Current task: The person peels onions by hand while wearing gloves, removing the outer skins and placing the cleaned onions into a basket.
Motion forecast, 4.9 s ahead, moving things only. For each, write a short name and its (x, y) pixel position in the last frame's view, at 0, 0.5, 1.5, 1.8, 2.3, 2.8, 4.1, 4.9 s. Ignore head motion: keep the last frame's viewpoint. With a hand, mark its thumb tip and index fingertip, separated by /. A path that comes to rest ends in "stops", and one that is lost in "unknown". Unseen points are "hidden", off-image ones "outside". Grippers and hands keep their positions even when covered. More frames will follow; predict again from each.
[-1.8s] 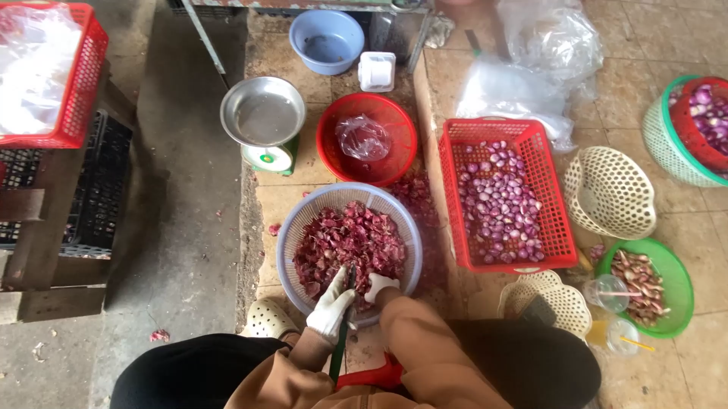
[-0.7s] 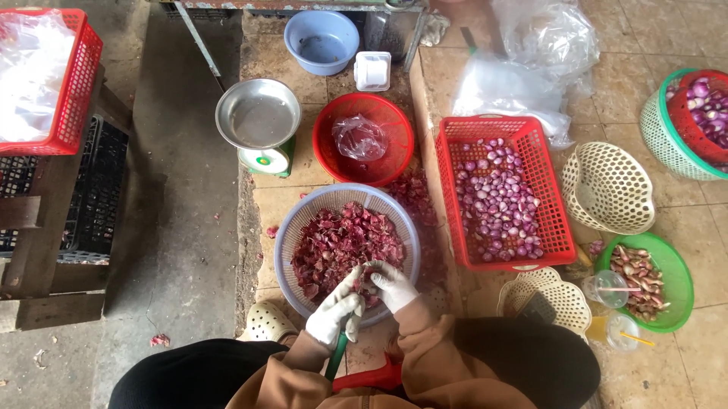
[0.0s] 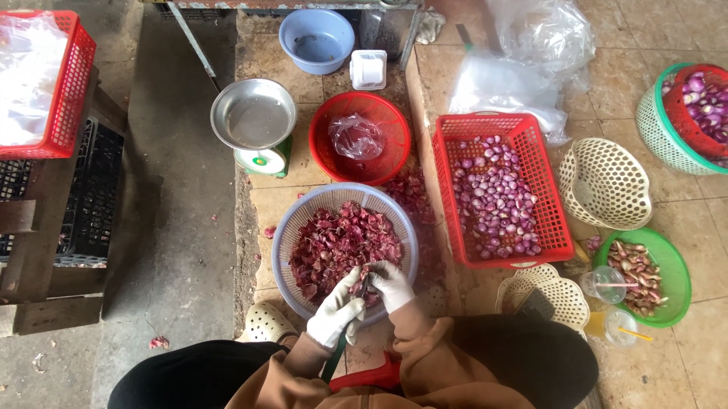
green-handled knife: (347, 326) (344, 329) (354, 298) (342, 325) (344, 326) (339, 330) (355, 309) (356, 308)
small purple onion: (371, 276) (358, 279) (371, 276) (362, 276) (363, 273) (354, 281) (365, 280) (367, 281)
left hand: (361, 304)/(357, 269) (352, 287)/(347, 279) (364, 297)/(360, 274) (351, 292)/(358, 276) (357, 299)/(357, 266) (341, 284)/(345, 276) (363, 307)/(357, 266) (364, 307)/(359, 270)
right hand: (368, 274)/(369, 267) (354, 283)/(357, 274) (370, 274)/(368, 265) (364, 277)/(361, 270) (363, 280)/(360, 260) (353, 289)/(346, 270) (364, 281)/(359, 265) (366, 282)/(360, 267)

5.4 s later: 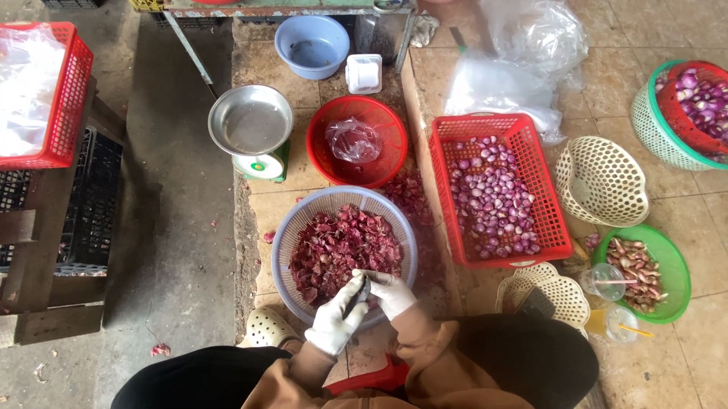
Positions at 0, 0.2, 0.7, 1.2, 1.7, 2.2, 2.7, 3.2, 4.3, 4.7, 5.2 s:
green-handled knife: (355, 304) (347, 322) (356, 303) (338, 333) (339, 343) (341, 335) (358, 301) (331, 321) (344, 334) stops
left hand: (363, 306)/(357, 277) (358, 300)/(352, 272) (362, 306)/(356, 276) (349, 300)/(354, 271) (358, 310)/(355, 266) (346, 298)/(356, 270) (366, 306)/(359, 276) (332, 284)/(323, 257) (348, 297)/(351, 268) (355, 303)/(357, 270) (360, 302)/(359, 272)

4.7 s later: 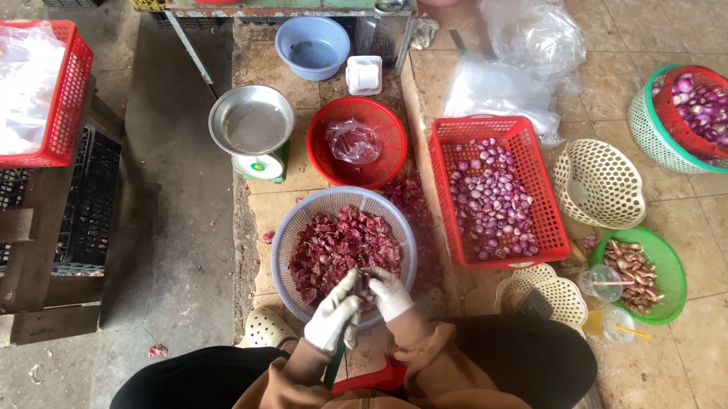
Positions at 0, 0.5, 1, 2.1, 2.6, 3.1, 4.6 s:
green-handled knife: (344, 333) (346, 330) (347, 331) (337, 327) (350, 309) (352, 309) (341, 330)
left hand: (355, 303)/(357, 271) (360, 302)/(358, 273) (358, 305)/(355, 272) (343, 296)/(339, 264) (356, 303)/(349, 271) (359, 303)/(352, 273) (345, 294)/(338, 263)
right hand: (367, 280)/(357, 274) (363, 286)/(360, 267) (367, 281)/(365, 273) (366, 287)/(360, 272) (372, 288)/(371, 259) (370, 288)/(371, 259) (370, 287)/(365, 270)

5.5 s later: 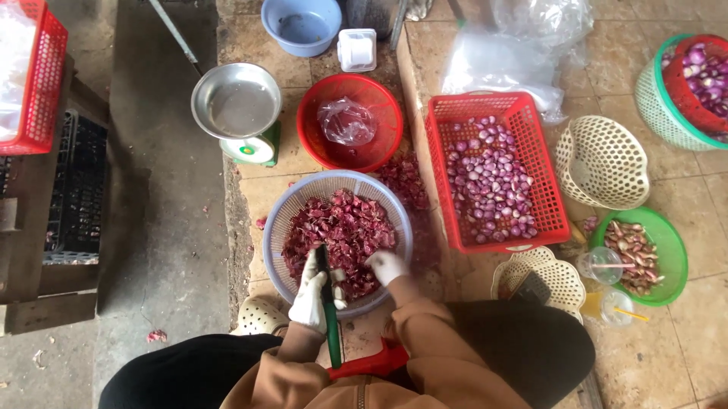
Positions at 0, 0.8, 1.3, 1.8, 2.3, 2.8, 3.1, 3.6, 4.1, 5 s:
green-handled knife: (329, 304) (339, 315) (360, 322) (351, 322) (353, 311) (356, 313) (355, 305) (340, 306) (354, 301) (353, 290)
left hand: (324, 274)/(314, 248) (337, 278)/(326, 257) (369, 288)/(366, 257) (364, 305)/(354, 267) (364, 290)/(359, 264) (361, 275)/(362, 263) (366, 277)/(363, 266) (337, 269)/(334, 258) (364, 281)/(358, 265) (365, 291)/(358, 261)
right hand: (373, 262)/(364, 263) (361, 262)/(357, 255) (377, 264)/(377, 249) (366, 263)/(369, 252) (365, 259)/(366, 250) (373, 263)/(368, 254) (365, 260)/(360, 247) (366, 259)/(361, 251) (366, 265)/(359, 262) (368, 264)/(363, 253)

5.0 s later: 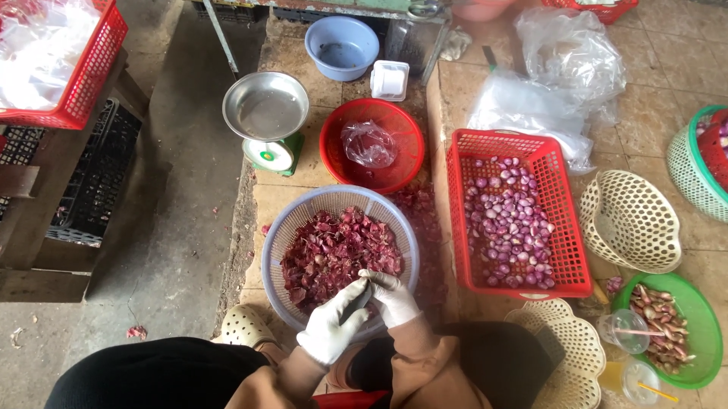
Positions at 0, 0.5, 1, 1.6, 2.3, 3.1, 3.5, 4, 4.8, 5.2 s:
green-handled knife: (350, 311) (344, 337) (349, 308) (352, 309) (335, 330) (352, 308) (335, 338) (333, 337) (348, 311) (323, 344)
small purple onion: (372, 285) (361, 281) (365, 278) (367, 283) (356, 284) (366, 285) stops
left hand: (363, 314)/(361, 280) (354, 305)/(352, 278) (360, 313)/(356, 274) (361, 312)/(354, 275) (345, 301)/(344, 272) (361, 315)/(353, 276) (348, 308)/(350, 274) (345, 304)/(346, 271) (354, 312)/(349, 276) (348, 307)/(340, 264)

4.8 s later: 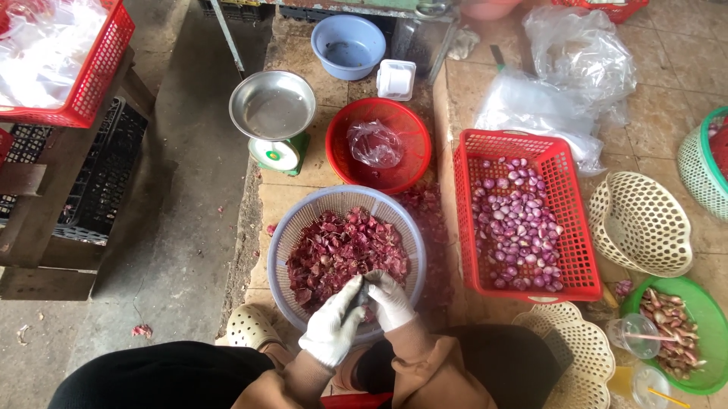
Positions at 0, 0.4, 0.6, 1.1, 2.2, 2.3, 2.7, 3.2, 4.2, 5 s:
green-handled knife: (354, 312) (330, 345) (335, 345) (327, 326) (355, 312) (354, 313) (346, 340) (341, 343) (351, 330) (360, 317)
left hand: (360, 313)/(356, 277) (354, 309)/(346, 265) (360, 318)/(362, 280) (339, 293)/(327, 267) (369, 314)/(364, 281) (365, 309)/(363, 287) (364, 316)/(361, 277) (352, 307)/(364, 284) (366, 323)/(368, 285) (370, 321)/(365, 284)
right hand: (365, 287)/(363, 279) (375, 285)/(369, 275) (374, 286)/(369, 282) (438, 258)/(453, 238) (378, 296)/(372, 280) (374, 297)/(368, 285) (372, 286)/(371, 282) (371, 290)/(364, 288) (373, 291)/(372, 282) (372, 295)/(367, 280)

